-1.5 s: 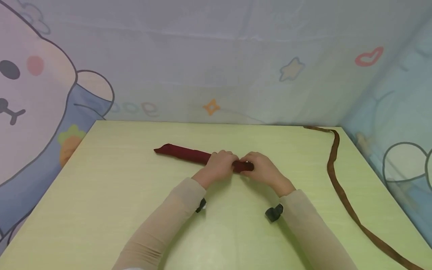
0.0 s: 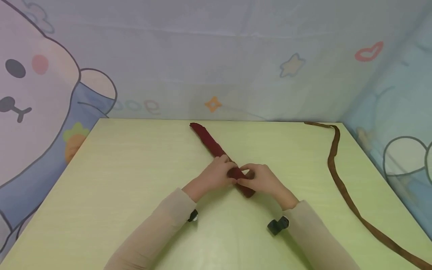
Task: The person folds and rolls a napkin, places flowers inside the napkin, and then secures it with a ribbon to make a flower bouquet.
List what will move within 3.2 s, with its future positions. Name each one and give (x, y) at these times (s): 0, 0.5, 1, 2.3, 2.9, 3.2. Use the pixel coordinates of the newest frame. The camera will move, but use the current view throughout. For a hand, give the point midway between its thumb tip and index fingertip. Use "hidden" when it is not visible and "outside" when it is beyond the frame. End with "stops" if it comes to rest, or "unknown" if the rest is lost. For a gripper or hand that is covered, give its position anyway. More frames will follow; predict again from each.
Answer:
rolled dark red napkin: hidden (229, 168) (233, 180) (232, 185) stops
brown ribbon: (342, 187) (342, 187) (342, 187) hidden (298, 166) (274, 165)

